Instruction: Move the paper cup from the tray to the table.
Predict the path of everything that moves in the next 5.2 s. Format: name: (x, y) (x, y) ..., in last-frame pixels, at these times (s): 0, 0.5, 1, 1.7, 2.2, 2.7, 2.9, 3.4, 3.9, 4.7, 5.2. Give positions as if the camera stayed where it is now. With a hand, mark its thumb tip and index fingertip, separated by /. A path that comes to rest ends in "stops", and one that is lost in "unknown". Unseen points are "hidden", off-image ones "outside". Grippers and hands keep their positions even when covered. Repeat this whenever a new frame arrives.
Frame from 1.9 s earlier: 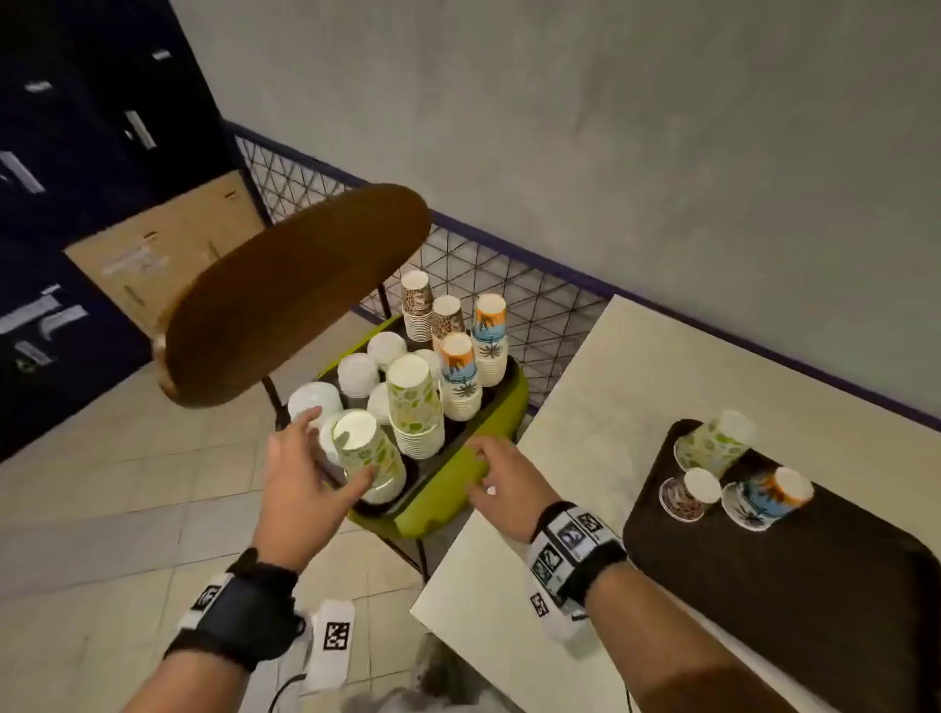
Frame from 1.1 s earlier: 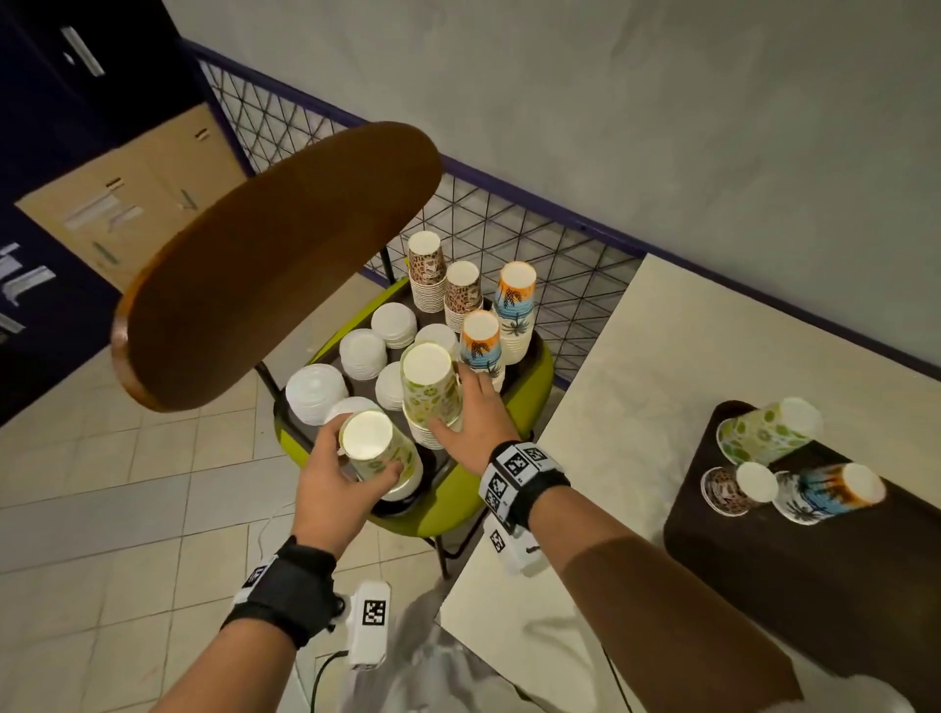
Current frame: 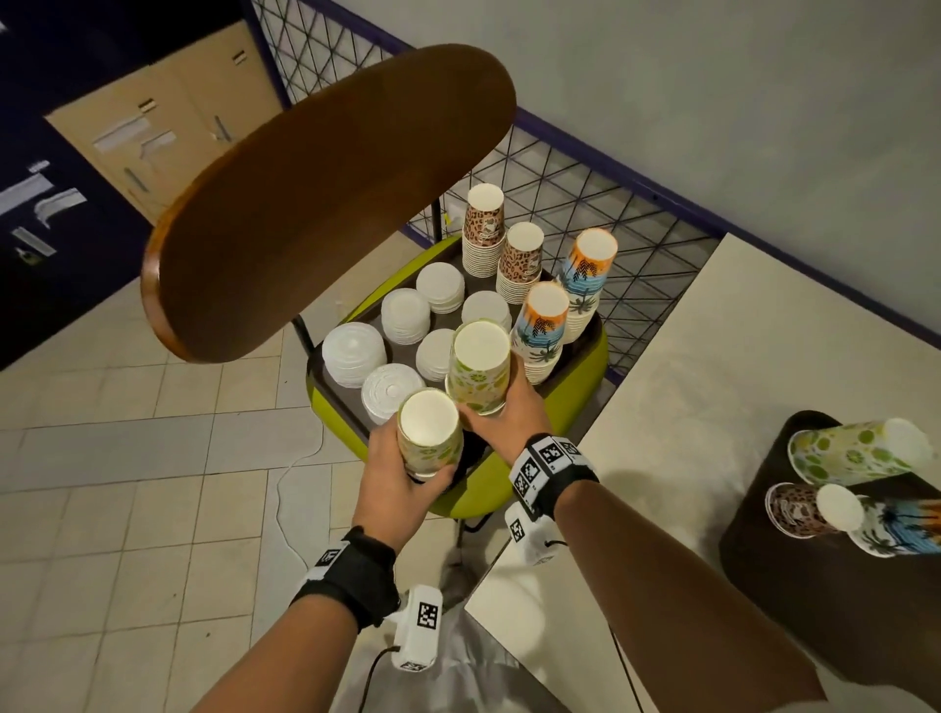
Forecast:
stack of green leaf-print paper cups: (429, 435) (438, 431) (434, 435) (442, 439) (501, 448) (667, 425) (676, 426) (683, 433) (704, 420) stops
stack of green leaf-print paper cups: (479, 368) (476, 363) (479, 369) (513, 376) (630, 394) (773, 371) (769, 375) (760, 383) (771, 384) stops
stack of palm-print paper cups: (540, 331) (540, 331) (540, 331) (540, 331) (540, 331) (540, 331) (540, 331) (540, 331) (540, 331) (535, 337) (504, 359)
left hand: (451, 470)/(413, 418) (456, 471)/(422, 409) (452, 472)/(413, 411) (460, 479)/(424, 408) (527, 493)/(491, 431) (669, 475)/(638, 403) (675, 473)/(641, 403) (680, 473)/(651, 401) (619, 457)/(600, 410) (558, 353)/(530, 317) (530, 390)/(495, 351)
right hand: (450, 406)/(500, 349) (451, 405)/(494, 346) (452, 413)/(491, 351) (471, 420)/(513, 365) (578, 445)/(610, 404) (708, 403)/(778, 379) (716, 404)/(781, 380) (712, 413)/(775, 392) (814, 433)/(862, 412) (601, 306)/(649, 265) (548, 286)/(608, 263)

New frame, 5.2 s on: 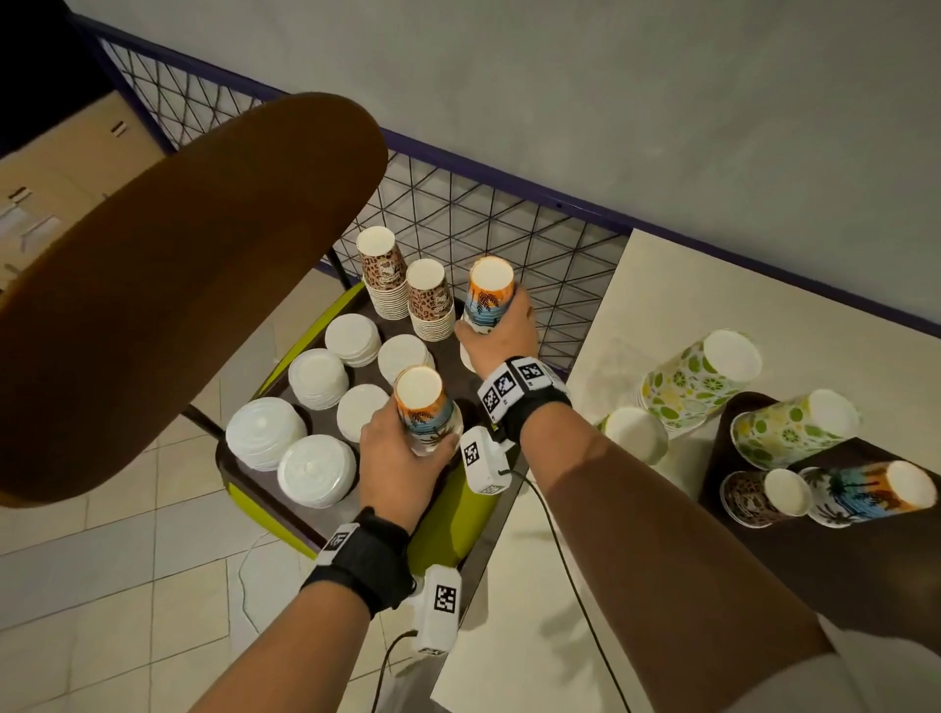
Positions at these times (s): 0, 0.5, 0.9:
stack of palm-print paper cups: (488, 304) (478, 303) (458, 303)
right hand: (455, 323)/(513, 287) (451, 331)/(496, 299) (444, 344)/(475, 292)

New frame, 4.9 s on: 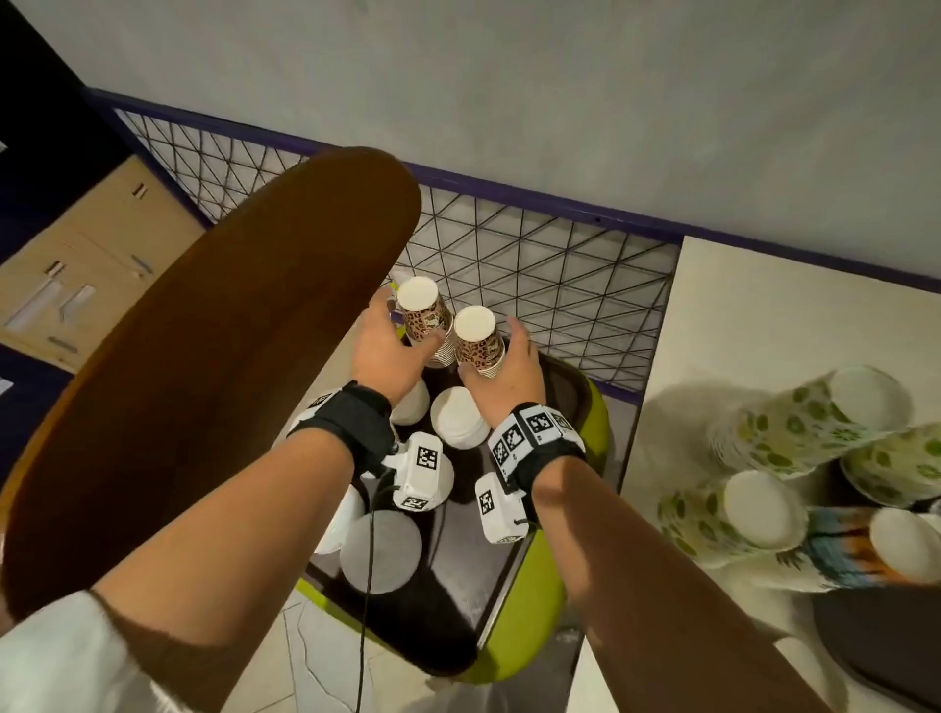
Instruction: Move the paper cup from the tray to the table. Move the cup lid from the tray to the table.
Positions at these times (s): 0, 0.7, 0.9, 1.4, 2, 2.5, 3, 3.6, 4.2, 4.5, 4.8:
stack of leopard-print paper cups: (423, 315) (438, 310) (462, 306) (471, 299) (449, 377) outside outside outside stops
stack of leopard-print paper cups: (478, 340) (483, 341) (507, 338) (524, 339) (577, 425) outside outside outside outside stops
left hand: (439, 331)/(393, 288) (452, 337)/(419, 295) (468, 339)/(443, 289) (481, 331)/(455, 285) (479, 404)/(428, 331) outside/(610, 678) outside/(646, 706) outside/(635, 670) outside/(625, 678) outside (399, 659)/(320, 595)
right hand: (463, 363)/(511, 319) (477, 368)/(504, 325) (493, 362)/(528, 324) (504, 363)/(546, 332) (541, 453)/(614, 407) outside outside outside outside outside outside/(404, 686)

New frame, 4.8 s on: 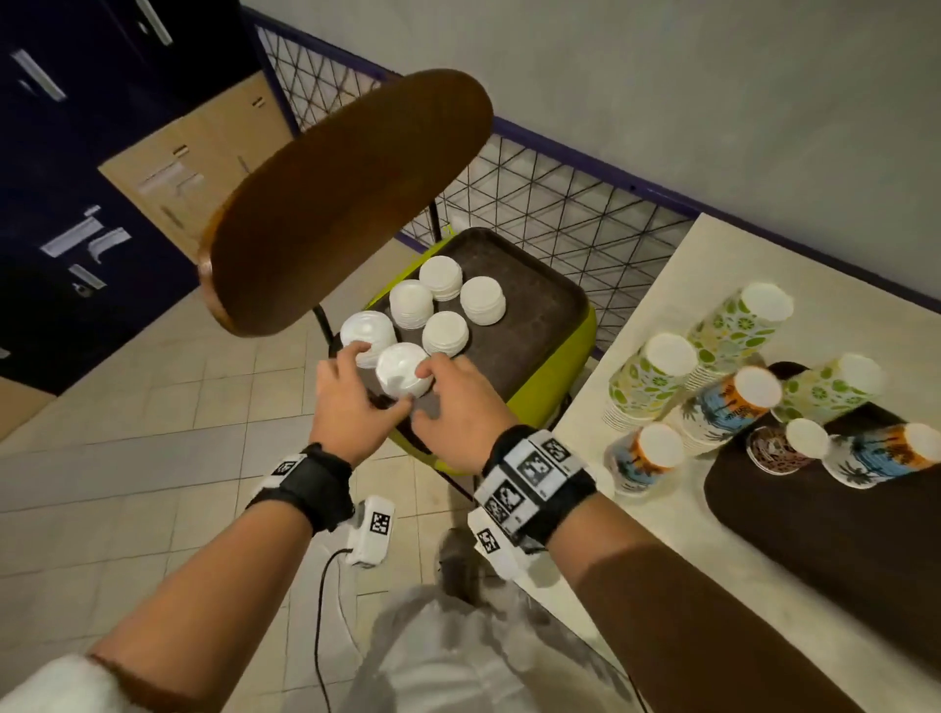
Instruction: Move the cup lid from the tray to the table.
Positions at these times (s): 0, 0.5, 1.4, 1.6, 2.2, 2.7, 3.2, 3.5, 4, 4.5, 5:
stack of large white lids: (368, 337) (368, 335) (378, 342) (381, 346) (378, 348) (373, 343) (367, 315) (434, 338) outside outside outside
stack of large white lids: (403, 370) (398, 369) (405, 388) (406, 391) (408, 388) (412, 392) (428, 351) (532, 345) outside outside outside
left hand: (409, 402)/(369, 350) (364, 367)/(361, 299) (382, 376)/(377, 320) (385, 377)/(383, 319) (381, 382)/(382, 323) (374, 376)/(375, 316) (377, 350)/(361, 283) (439, 395)/(444, 288) outside outside outside
right hand: (416, 409)/(417, 375) (386, 397)/(391, 336) (393, 415)/(391, 364) (396, 413)/(392, 367) (400, 414)/(385, 369) (402, 421)/(394, 380) (405, 374)/(414, 331) (504, 381)/(516, 306) outside outside outside

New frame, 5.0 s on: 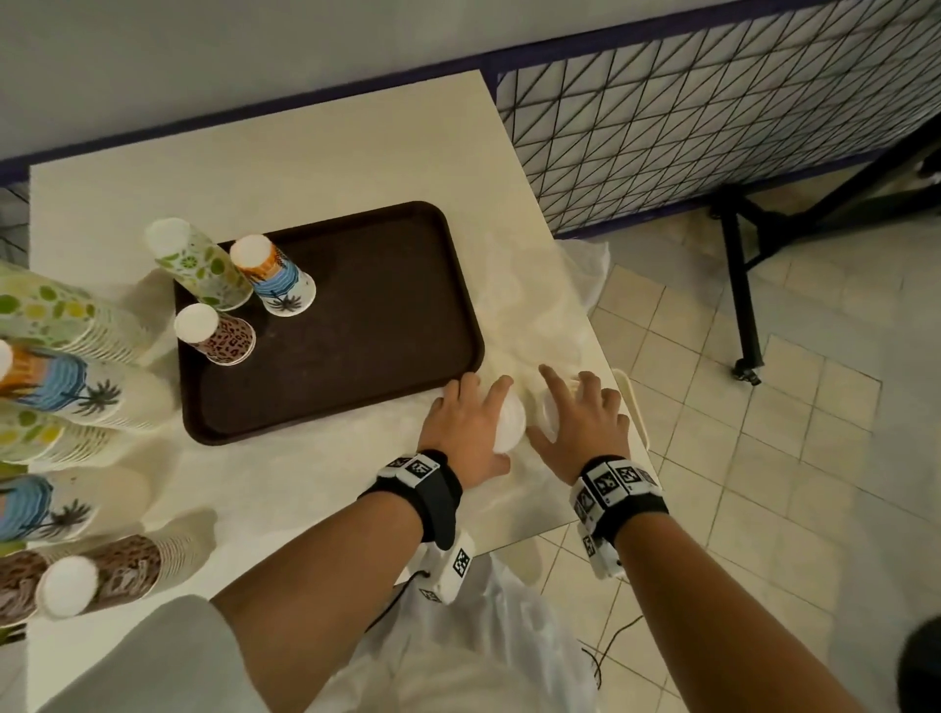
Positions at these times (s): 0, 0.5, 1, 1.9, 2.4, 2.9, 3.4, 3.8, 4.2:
left hand: (507, 465)/(503, 381) (500, 465)/(477, 358) (45, 628)/(24, 564) outside outside outside outside outside outside
right hand: (527, 428)/(548, 367) (521, 420)/(544, 356) (86, 550)/(82, 507) outside outside outside outside outside outside

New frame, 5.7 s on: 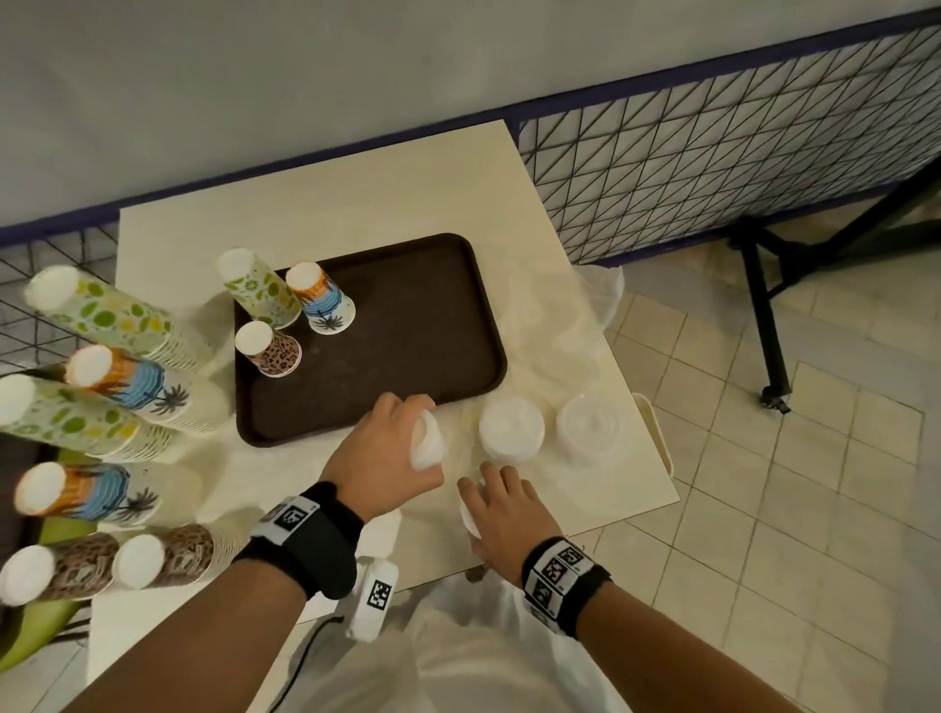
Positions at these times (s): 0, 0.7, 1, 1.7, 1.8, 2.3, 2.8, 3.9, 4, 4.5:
stack of small white lids: (425, 440) (425, 419) (432, 420) (522, 339) (532, 328) (555, 345) (566, 342) (570, 348) stops
single white cup lid: hidden hidden hidden hidden (531, 390) (531, 390) (531, 390) (533, 377) (526, 374) (513, 421)
left hand: (438, 473)/(432, 409) (442, 453)/(431, 383) (447, 455)/(435, 380) (535, 388)/(531, 276) (540, 348)/(514, 282) (542, 331)/(538, 331) (525, 367)/(517, 338) (523, 364)/(511, 345) (515, 362)/(509, 346) (499, 407)/(500, 385)
right hand: (478, 551)/(470, 488) (478, 534)/(471, 482) (490, 515)/(478, 478) (520, 341)/(521, 319) (539, 333)/(539, 311) (564, 335)/(561, 334) (574, 339)/(576, 325) (576, 342)/(583, 331) (577, 341)/(583, 331) (582, 351)/(592, 326)

